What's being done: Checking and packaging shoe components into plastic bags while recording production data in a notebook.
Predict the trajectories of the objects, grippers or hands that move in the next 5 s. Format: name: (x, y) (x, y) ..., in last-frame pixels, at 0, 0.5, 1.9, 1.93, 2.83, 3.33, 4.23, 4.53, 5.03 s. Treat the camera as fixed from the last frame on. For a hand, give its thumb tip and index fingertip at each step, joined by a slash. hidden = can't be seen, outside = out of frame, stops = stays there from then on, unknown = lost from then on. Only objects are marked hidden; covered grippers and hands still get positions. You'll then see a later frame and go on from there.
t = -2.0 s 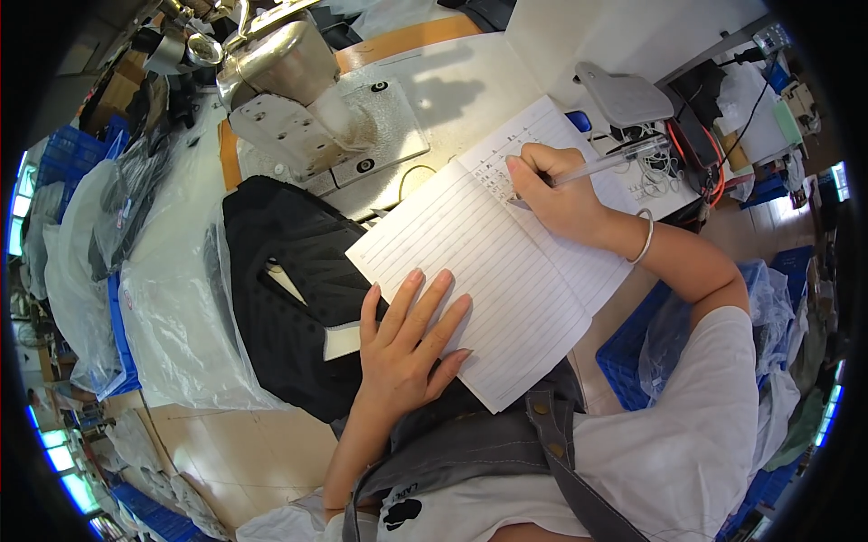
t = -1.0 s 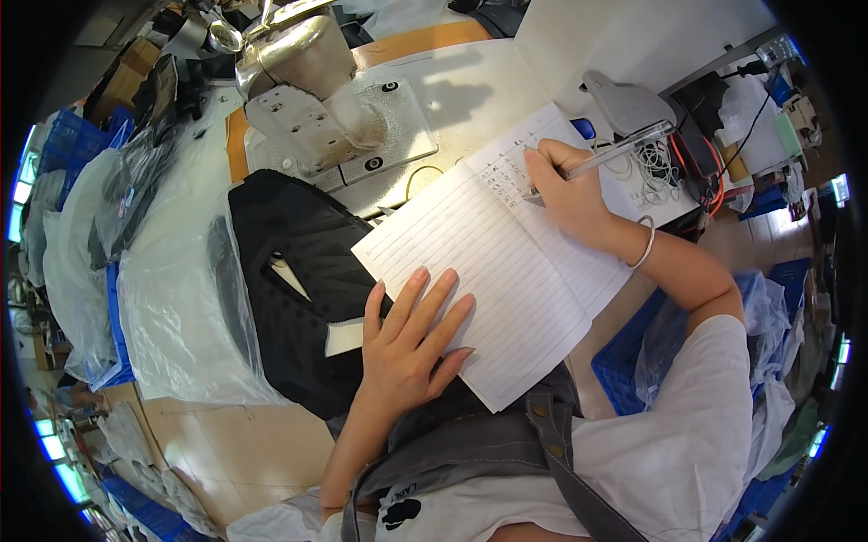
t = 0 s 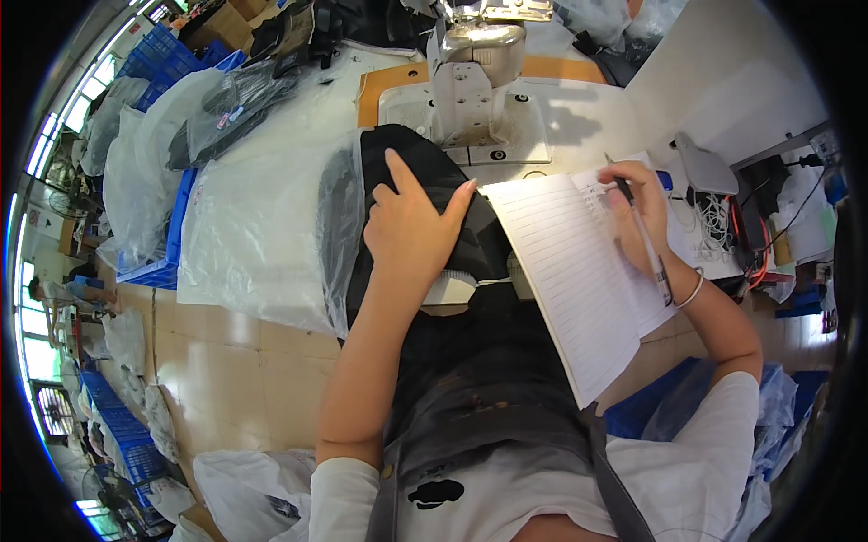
clear ballpoint pen: (643, 233) (504, 245) (480, 283) (479, 281) (429, 229) (629, 244) (685, 196) (692, 201) (689, 184)
stack of black shoe pieces: (441, 203) (427, 219) (367, 225) (367, 225) (382, 240) (386, 229) (400, 225) (412, 225) (399, 232)
left hand: (469, 192)/(385, 161) (422, 188)/(377, 177) (377, 212)/(379, 195) (377, 212)/(378, 195) (378, 199)/(381, 187) (372, 203)/(390, 191) (388, 191)/(382, 181) (393, 187)/(386, 177) (370, 192)/(384, 183)
right hand: (614, 188)/(614, 168) (457, 207)/(468, 197) (443, 263)/(401, 260) (441, 263)/(402, 258) (405, 195)/(385, 179) (511, 165)/(510, 144) (632, 171)/(631, 198) (636, 174)/(640, 200) (632, 174)/(645, 200)

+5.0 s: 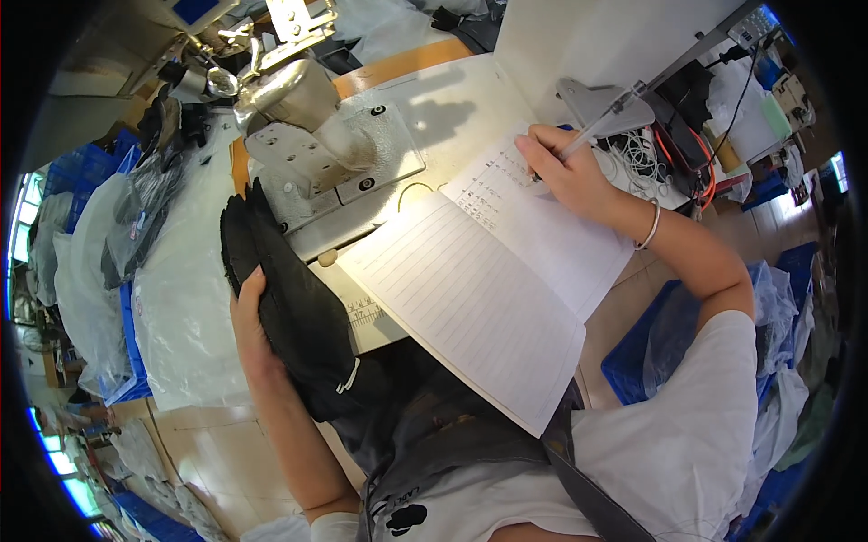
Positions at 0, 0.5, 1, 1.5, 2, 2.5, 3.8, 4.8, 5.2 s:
clear ballpoint pen: (589, 133) (597, 147) (591, 144) (592, 149) (602, 145) (586, 144) (594, 165) (584, 156) (589, 166)
stack of black shoe pieces: (292, 305) (290, 305) (292, 297) (298, 299) (291, 303) (294, 297) (296, 288) (294, 303) (293, 300)
right hand: (517, 146)/(543, 168) (525, 147)/(550, 167) (524, 155)/(550, 172) (532, 153)/(557, 169) (536, 141)/(557, 164) (513, 158)/(541, 176) (529, 158)/(549, 184) (515, 162)/(538, 185) (515, 164)/(541, 187)

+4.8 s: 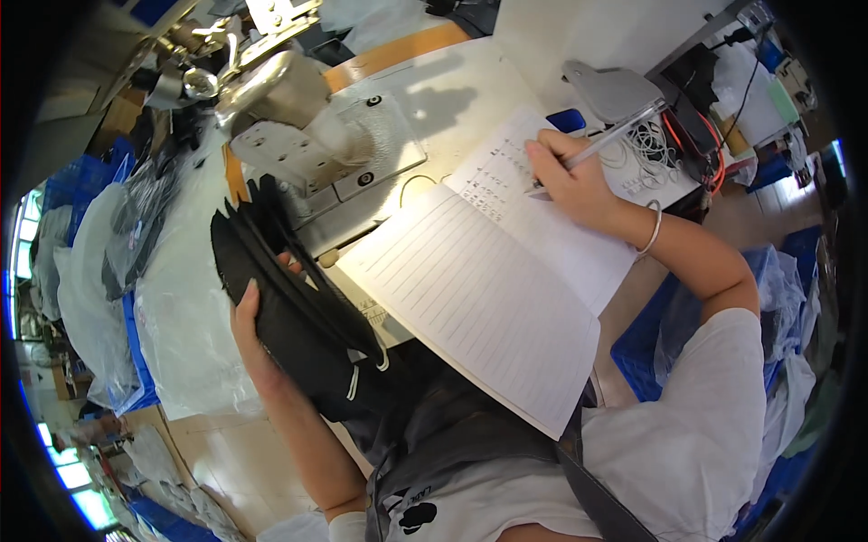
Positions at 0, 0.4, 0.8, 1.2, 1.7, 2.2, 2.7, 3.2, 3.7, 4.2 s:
clear ballpoint pen: (598, 144) (603, 153) (611, 137) (590, 132) (598, 164) (598, 165) (594, 158) (592, 160) (604, 150) (590, 142)
stack of black shoe pieces: (298, 305) (298, 302) (299, 301) (297, 302) (297, 301) (306, 288) (304, 284) (304, 285) (289, 300) (289, 299)
left hand: (252, 284)/(276, 260) (250, 286)/(282, 260) (246, 289)/(275, 259) (244, 291)/(274, 261) (246, 287)/(281, 259) (252, 288)/(279, 265) (252, 292)/(282, 260) (257, 302)/(281, 264) (248, 306)/(276, 258) (241, 300)/(274, 257)
right hand: (525, 150)/(550, 174) (526, 152)/(554, 175) (540, 133)/(565, 162) (525, 145)/(557, 167) (518, 170)/(550, 188) (523, 167)/(553, 183) (523, 163)/(555, 180) (522, 165)/(553, 181) (523, 152)/(556, 172) (516, 148)/(550, 172)

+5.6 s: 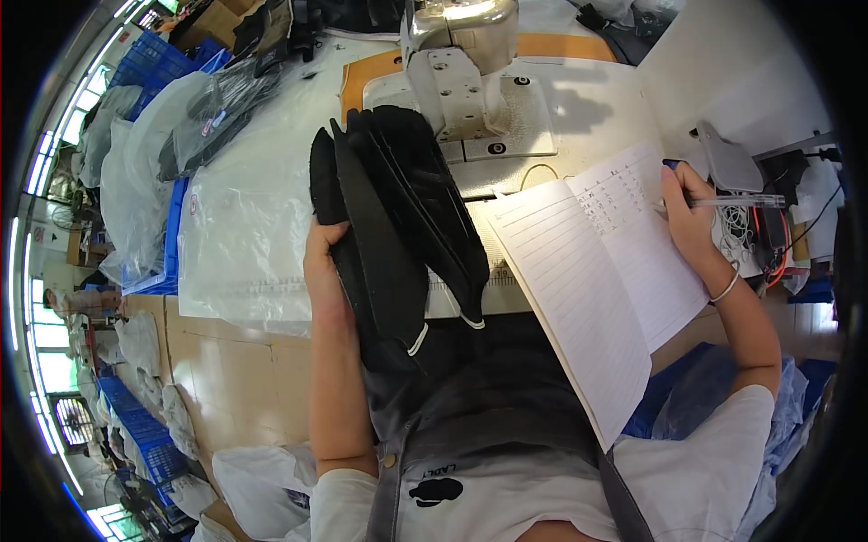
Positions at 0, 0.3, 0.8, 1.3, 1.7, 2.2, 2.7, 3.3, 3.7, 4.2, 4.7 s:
clear ballpoint pen: (722, 202) (716, 186) (705, 176) (701, 174) (713, 208) (713, 207) hidden hidden hidden hidden hidden
lined notebook: (604, 271) (604, 271) (604, 271) (604, 271) (604, 271) (604, 271) (622, 282) (615, 272) stops
stack of black shoe pieces: (396, 224) (387, 229) (371, 239) (372, 237) (370, 234) (398, 220) (410, 229) (373, 225) (327, 236) (300, 287) (290, 254)
clear plastic bag: (247, 244) (247, 244) (247, 244) (247, 244) (247, 244) (247, 244) (247, 244) (224, 274) (220, 286) (209, 308) (202, 210)
left hand: (337, 223)/(350, 195) (328, 225)/(341, 196) (320, 234)/(358, 191) (320, 231)/(357, 188) (316, 225)/(349, 200) (316, 189)/(357, 176) (377, 253)/(334, 216) (324, 220)/(286, 201) (257, 175)/(258, 175) (210, 165)/(216, 170) (276, 242)/(253, 218)
right hand: (660, 170)/(677, 196) (656, 164)/(672, 191) (653, 163)/(666, 188) (645, 164)/(663, 187) (653, 171)/(668, 193) (707, 230)/(730, 243) (600, 186)/(597, 149) (402, 188)/(411, 158) (362, 188)/(339, 163) (310, 226)/(260, 205) (306, 200)/(312, 168)

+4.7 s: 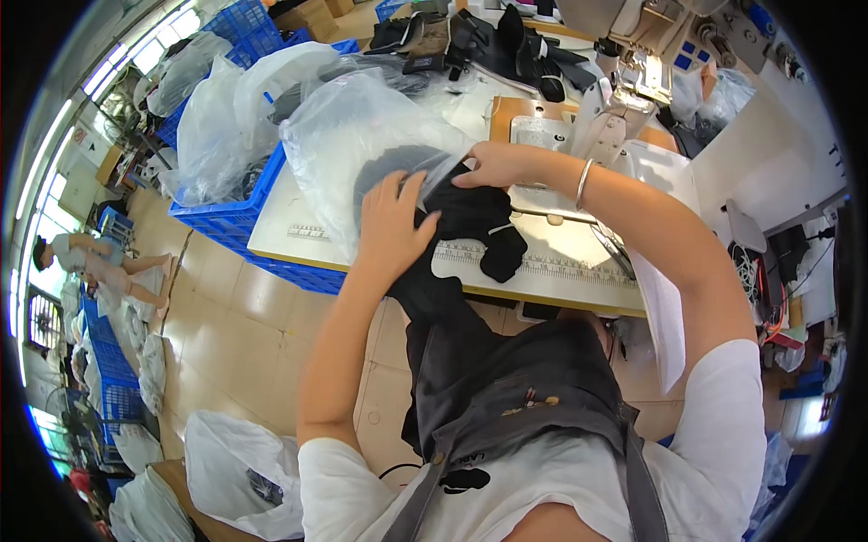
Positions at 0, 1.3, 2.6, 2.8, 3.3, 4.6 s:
stack of black shoe pieces: (441, 217) (370, 209) (390, 214) (368, 211) (331, 386) (409, 360)
clear plastic bag: (366, 149) (365, 147) (392, 158) (367, 160) (249, 346) (412, 279)
left hand: (427, 204)/(419, 176) (335, 198)/(350, 183) (346, 256)/(327, 236) (236, 234)/(228, 229) (74, 297)/(88, 279) (457, 332)/(456, 310)
right hand: (456, 184)/(458, 164) (482, 187)/(483, 189) (389, 243)/(390, 238) (366, 209)/(367, 186) (228, 233)/(236, 219) (392, 187)/(376, 175)

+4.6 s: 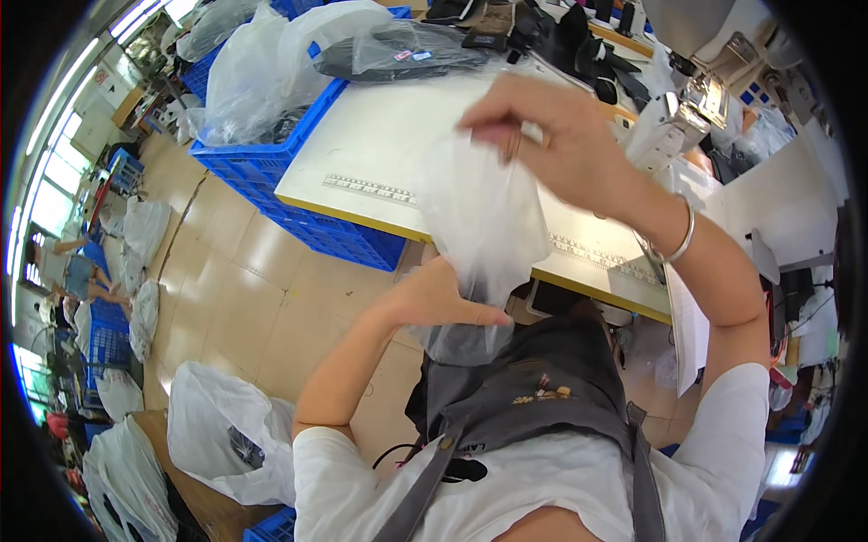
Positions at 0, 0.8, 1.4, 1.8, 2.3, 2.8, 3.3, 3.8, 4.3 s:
stack of black shoe pieces: (464, 328) (473, 349) (458, 304) (483, 323) (497, 346) (522, 364) (501, 331) (495, 327) (499, 324)
clear plastic bag: (475, 244) (478, 335) (484, 299) (488, 313) (488, 332) (509, 352) (488, 319) (482, 314) (485, 311)
left hand: (499, 308)/(498, 285) (515, 322)/(526, 318) (517, 312)/(518, 279) (511, 332)/(515, 300) (500, 342)/(501, 307) (511, 316)/(478, 251) (453, 268)/(443, 255) (437, 249)/(436, 233) (451, 265)/(440, 250)
right hand: (480, 143)/(467, 127) (545, 293)/(539, 277) (530, 290)/(520, 269) (497, 275)/(490, 258) (480, 297)/(482, 277) (481, 311)/(474, 295) (479, 281)/(479, 279) (478, 289)/(474, 259) (479, 276)/(483, 262)

